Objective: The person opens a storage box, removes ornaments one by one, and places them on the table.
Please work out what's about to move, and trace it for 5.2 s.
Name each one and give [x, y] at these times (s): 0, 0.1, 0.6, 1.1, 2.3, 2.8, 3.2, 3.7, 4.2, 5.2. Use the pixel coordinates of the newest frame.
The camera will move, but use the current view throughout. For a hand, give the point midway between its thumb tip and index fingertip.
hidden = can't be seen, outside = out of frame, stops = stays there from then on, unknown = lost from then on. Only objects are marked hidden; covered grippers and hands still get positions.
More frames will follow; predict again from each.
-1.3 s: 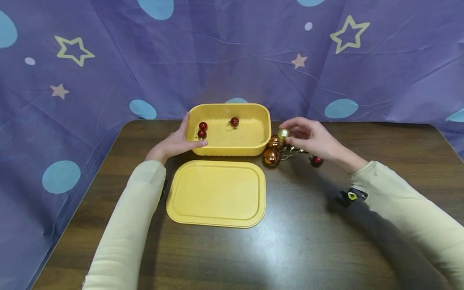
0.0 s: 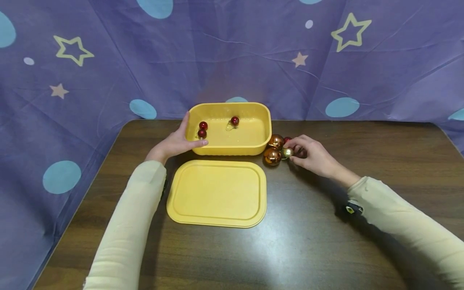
right hand: [283, 153] [282, 154] [281, 160] [285, 160] [286, 149] [274, 136] [257, 129] [242, 124] [233, 121] [228, 127]

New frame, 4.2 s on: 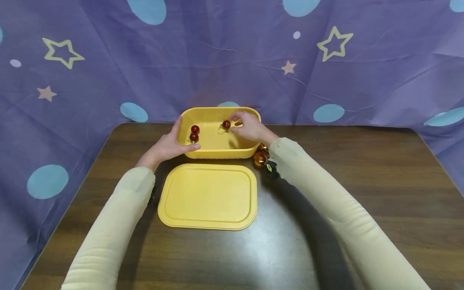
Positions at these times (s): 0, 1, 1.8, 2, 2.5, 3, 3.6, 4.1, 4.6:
small red ornament: [226, 125] [227, 129] [233, 127] [241, 126] [261, 129] [281, 141] [287, 155] [287, 160] [285, 161]
right hand: [225, 125] [220, 131] [229, 127] [235, 127] [257, 128] [277, 140] [282, 155] [281, 160] [280, 160]

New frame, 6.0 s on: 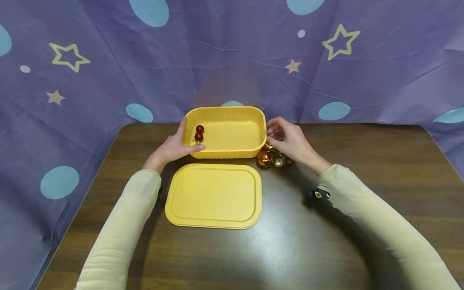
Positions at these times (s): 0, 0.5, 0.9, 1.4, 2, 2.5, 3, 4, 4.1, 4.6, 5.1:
small red ornament: [199, 138] [199, 138] [199, 138] [199, 138] [198, 136] [197, 138] [195, 145] [197, 144] [197, 143] [207, 135] [214, 134]
right hand: [262, 132] [230, 133] [217, 138] [207, 138] [191, 138] [191, 139] [195, 139] [191, 144] [192, 142] [198, 134] [206, 135]

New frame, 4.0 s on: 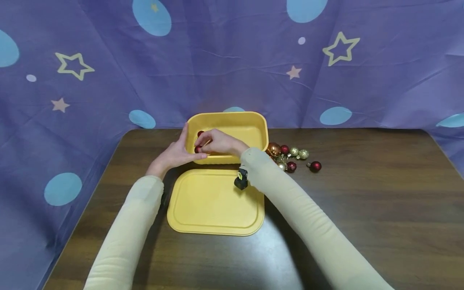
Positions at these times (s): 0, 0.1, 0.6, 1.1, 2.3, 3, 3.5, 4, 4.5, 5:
small red ornament: [199, 149] [199, 148] [209, 140] [216, 140] [276, 136] [300, 154] [304, 161] [301, 165] stops
right hand: [193, 149] [194, 148] [200, 139] [208, 140] [267, 138] [292, 155] [297, 161] [295, 165] [293, 166] [295, 148]

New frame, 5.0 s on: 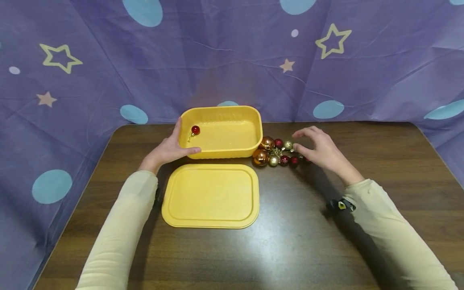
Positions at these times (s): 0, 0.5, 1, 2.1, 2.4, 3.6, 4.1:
small shiny red ornament: [196, 130] [196, 130] [196, 130] [196, 130] [196, 130] [196, 138] [196, 142]
right hand: [289, 141] [267, 135] [239, 134] [196, 133] [191, 132] [190, 141] [190, 140]

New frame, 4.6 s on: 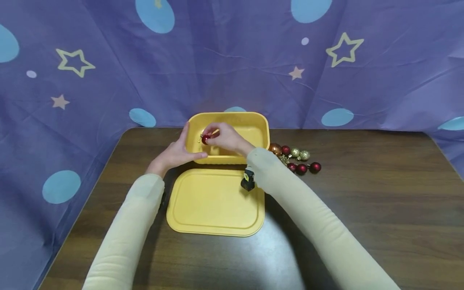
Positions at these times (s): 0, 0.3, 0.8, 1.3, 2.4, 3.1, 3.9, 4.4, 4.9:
small shiny red ornament: [206, 139] [213, 139] [223, 144] [239, 148] [300, 154] [316, 158] stops
right hand: [199, 140] [207, 138] [217, 143] [233, 146] [296, 152] [313, 155] [314, 159] [314, 153] [330, 163]

